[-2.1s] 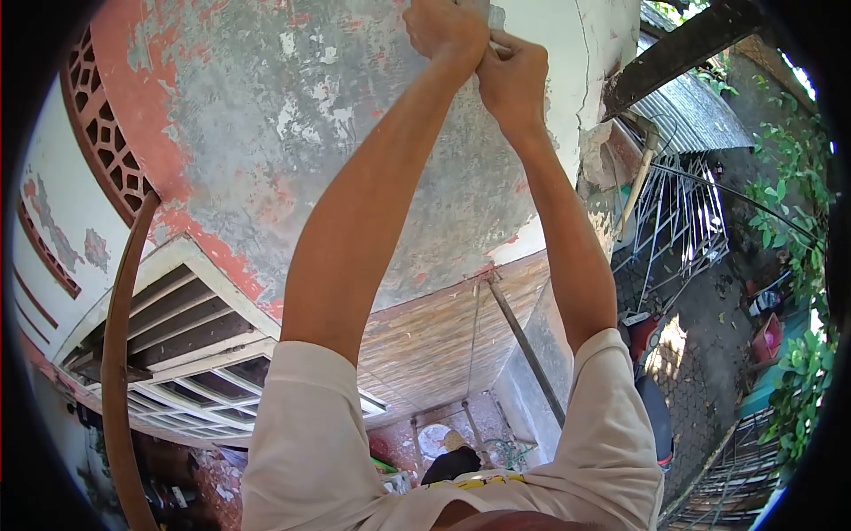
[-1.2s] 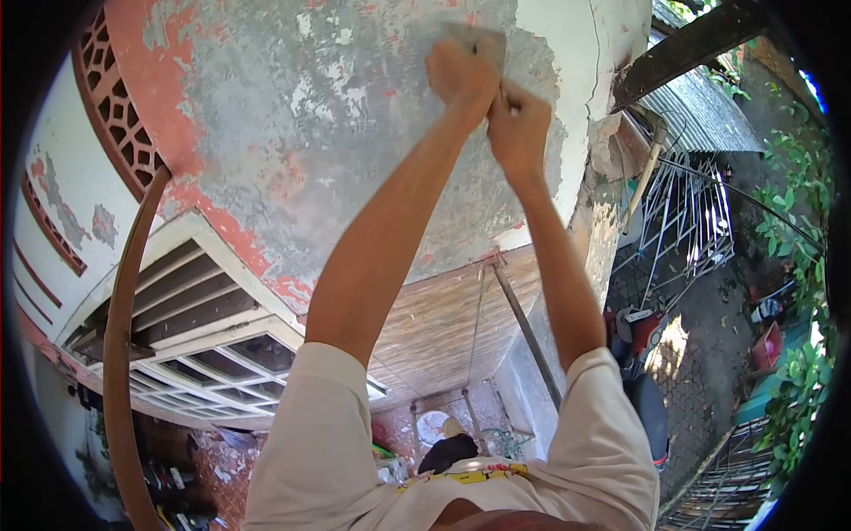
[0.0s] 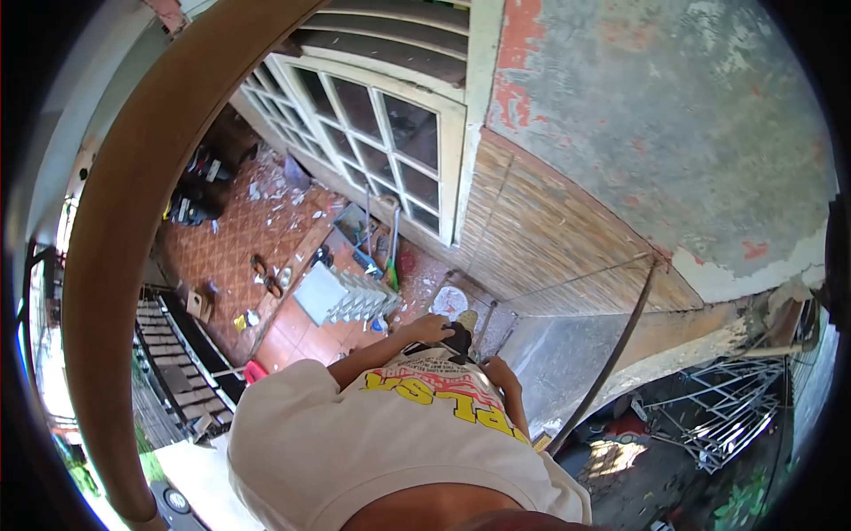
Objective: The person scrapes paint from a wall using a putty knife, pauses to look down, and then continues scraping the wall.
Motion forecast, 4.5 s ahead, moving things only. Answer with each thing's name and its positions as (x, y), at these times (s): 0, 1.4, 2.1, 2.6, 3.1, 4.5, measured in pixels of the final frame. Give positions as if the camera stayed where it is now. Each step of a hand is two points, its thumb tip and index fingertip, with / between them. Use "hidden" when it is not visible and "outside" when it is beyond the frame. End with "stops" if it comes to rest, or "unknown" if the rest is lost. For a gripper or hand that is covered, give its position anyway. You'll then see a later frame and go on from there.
metal putty knife: hidden (470, 273) (512, 298) (504, 291) (489, 295) (528, 282)
left hand: (453, 333)/(447, 326) (477, 285)/(480, 270) (510, 312)/(522, 295) (507, 300)/(507, 307) (475, 303)/(471, 305) (526, 295)/(518, 301)
right hand: (477, 364)/(480, 365) (478, 311)/(485, 290) (488, 328)/(486, 335) (484, 320)/(480, 324) (481, 322)/(476, 324) (519, 306)/(512, 318)

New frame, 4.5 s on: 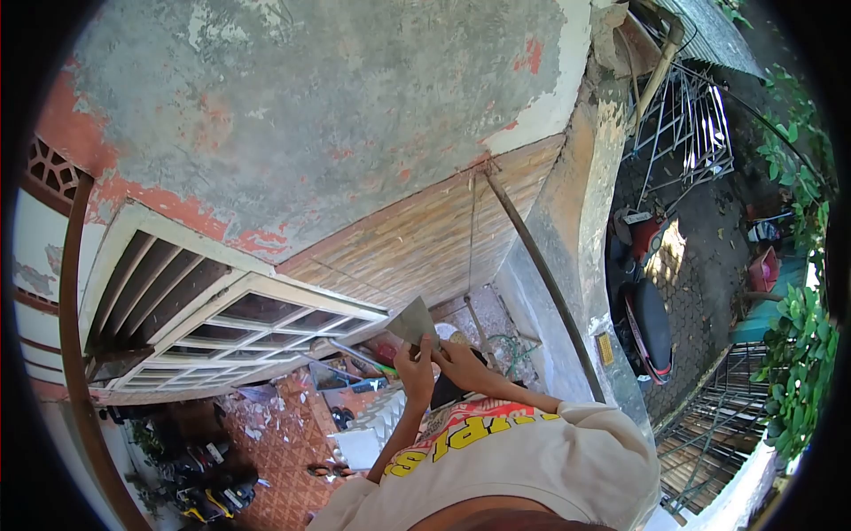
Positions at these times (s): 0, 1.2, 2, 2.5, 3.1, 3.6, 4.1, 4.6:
metal putty knife: (416, 328) (434, 245) (421, 161) outside outside outside outside outside
left hand: (425, 338)/(428, 345) (439, 257)/(441, 254) (426, 176)/(417, 160) outside outside outside outside outside
right hand: (430, 352)/(440, 359) (449, 283)/(457, 261) (451, 224)/(463, 178) (473, 15)/outside outside outside outside outside

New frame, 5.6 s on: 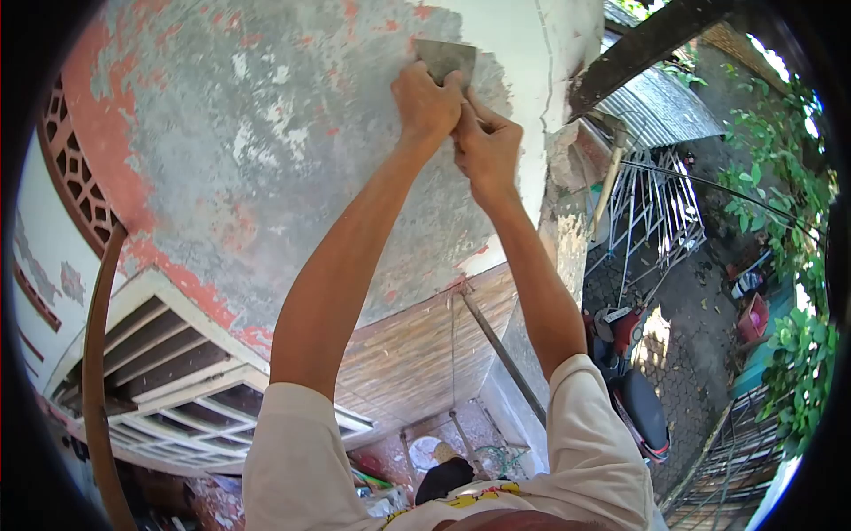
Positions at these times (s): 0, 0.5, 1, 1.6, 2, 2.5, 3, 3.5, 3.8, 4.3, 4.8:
left hand: (453, 75)/(437, 88) (468, 72)/(452, 89) (468, 83)/(451, 99) (462, 73)/(449, 90) (465, 73)/(450, 91) (458, 73)/(444, 88) (460, 68)/(446, 84) (454, 73)/(443, 89) (455, 71)/(442, 79) (457, 60)/(444, 77) (453, 62)/(440, 82)
right hand: (458, 102)/(454, 93) (478, 103)/(465, 97) (476, 112)/(462, 110) (473, 105)/(463, 96) (469, 105)/(460, 98) (467, 106)/(458, 95) (470, 104)/(463, 95) (463, 106)/(455, 97) (466, 95)/(460, 85) stops

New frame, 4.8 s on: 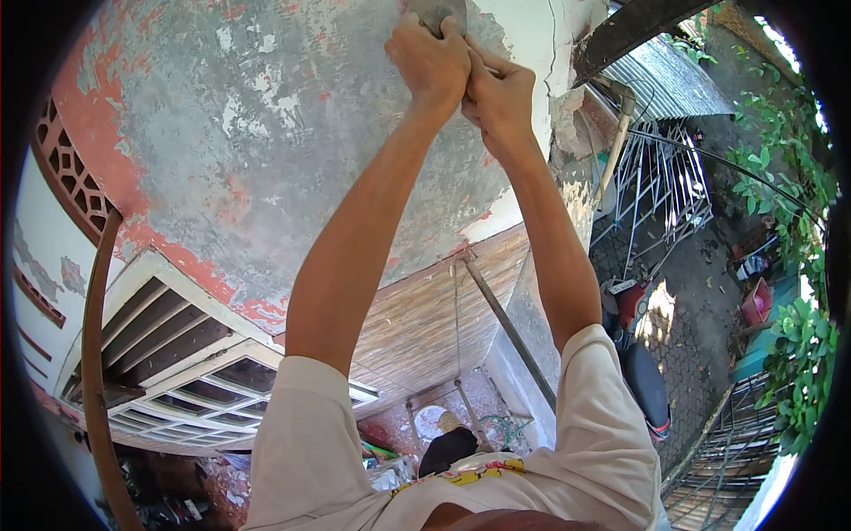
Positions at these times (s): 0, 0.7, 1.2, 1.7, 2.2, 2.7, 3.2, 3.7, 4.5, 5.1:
metal putty knife: (440, 15) (433, 28) (434, 30) (431, 22) (436, 5) (439, 2) outside outside outside (431, 12)
left hand: (449, 21)/(435, 42) (449, 31)/(441, 54) (448, 37)/(437, 56) (446, 28)/(435, 45) (444, 13)/(428, 28) (450, 8)/(431, 22) (452, 8)/(435, 22) (448, 5)/(433, 22) (452, 4)/(435, 18) (451, 20)/(434, 31)
right hand: (464, 52)/(455, 44) (464, 64)/(454, 57) (462, 64)/(456, 56) (453, 56)/(451, 45) (451, 40)/(444, 34) (454, 34)/(445, 32) (462, 36)/(450, 38) (460, 31)/(450, 33) (463, 26)/(451, 31) (462, 43)/(453, 40)

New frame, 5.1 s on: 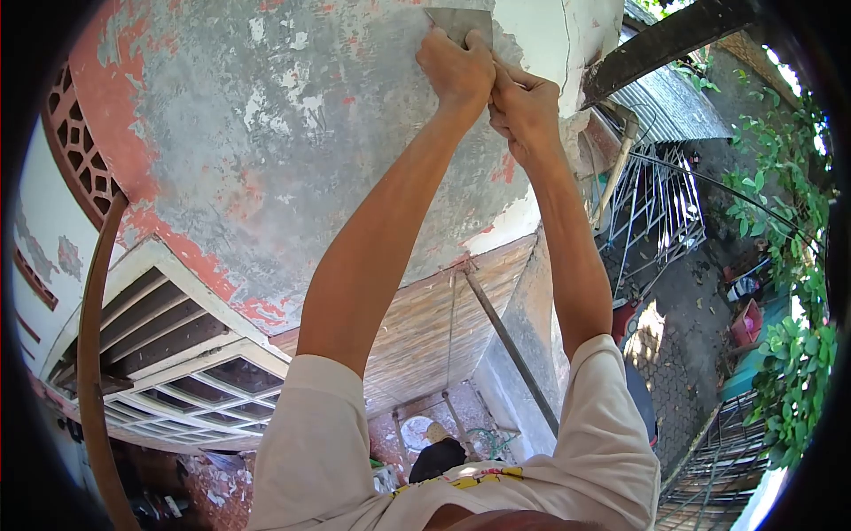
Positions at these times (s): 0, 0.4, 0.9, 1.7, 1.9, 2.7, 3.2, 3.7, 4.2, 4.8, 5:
metal putty knife: (461, 29) (470, 15) (467, 10) (465, 14) (460, 24) (395, 420) (373, 417) (363, 410) (359, 412) (391, 388) (391, 388)
left hand: (478, 38)/(460, 47) (476, 23)/(461, 36) (474, 14)/(458, 29) (470, 15)/(453, 28) (475, 31)/(460, 51) (402, 423)/(403, 430) (388, 426)/(385, 425) (378, 419)/(376, 409) (380, 426)/(375, 416) (394, 418)/(388, 406) (392, 423)/(386, 404)
right hand: (490, 63)/(480, 58) (492, 51)/(479, 53) (488, 42)/(475, 46) (485, 46)/(479, 46) (486, 63)/(479, 59) (415, 439)/(413, 445) (396, 439)/(393, 435) (392, 432)/(386, 427) (384, 431)/(379, 429) (412, 413)/(407, 409) (409, 408)/(406, 403)

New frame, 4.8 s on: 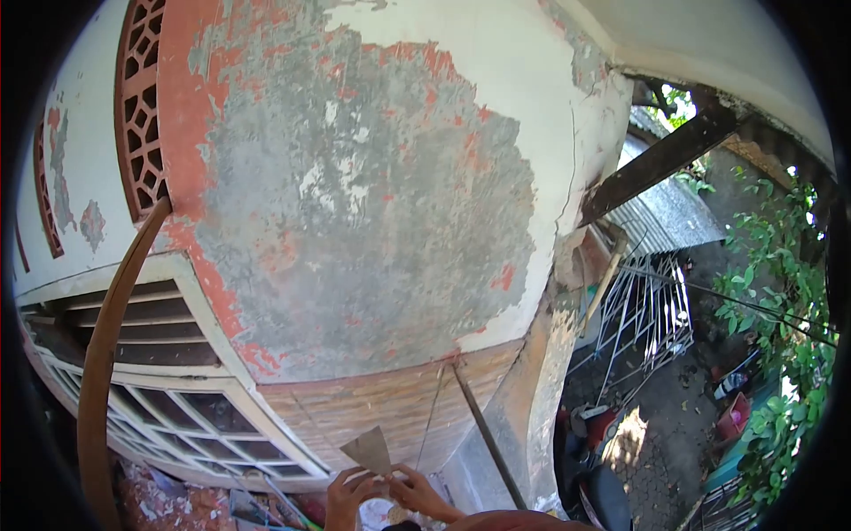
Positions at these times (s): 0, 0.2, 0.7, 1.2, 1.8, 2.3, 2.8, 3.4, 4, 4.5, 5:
metal putty knife: (371, 454) (370, 455) (366, 443) (342, 349) (364, 107) (365, 83) (375, 74) (380, 77) (340, 83) (336, 83) (331, 74)
left hand: (370, 480)/(365, 470) (365, 487)/(362, 470) (373, 469)/(367, 454) (348, 360)/(344, 353) (373, 102)/(376, 110) (372, 89)/(368, 102) (378, 75)/(372, 89) (379, 68)/(374, 82) (347, 91)/(339, 116) (342, 83)/(335, 101) (341, 81)/(331, 96)
right hand: (388, 479)/(383, 476) (386, 474)/(382, 471) (382, 458)/(380, 459) (362, 391)/(370, 365) (382, 145)/(392, 127) (370, 115)/(365, 120) (371, 102)/(366, 111) (376, 98)/(368, 112) (352, 127)/(343, 126) (347, 114)/(339, 129) (346, 103)/(338, 125)

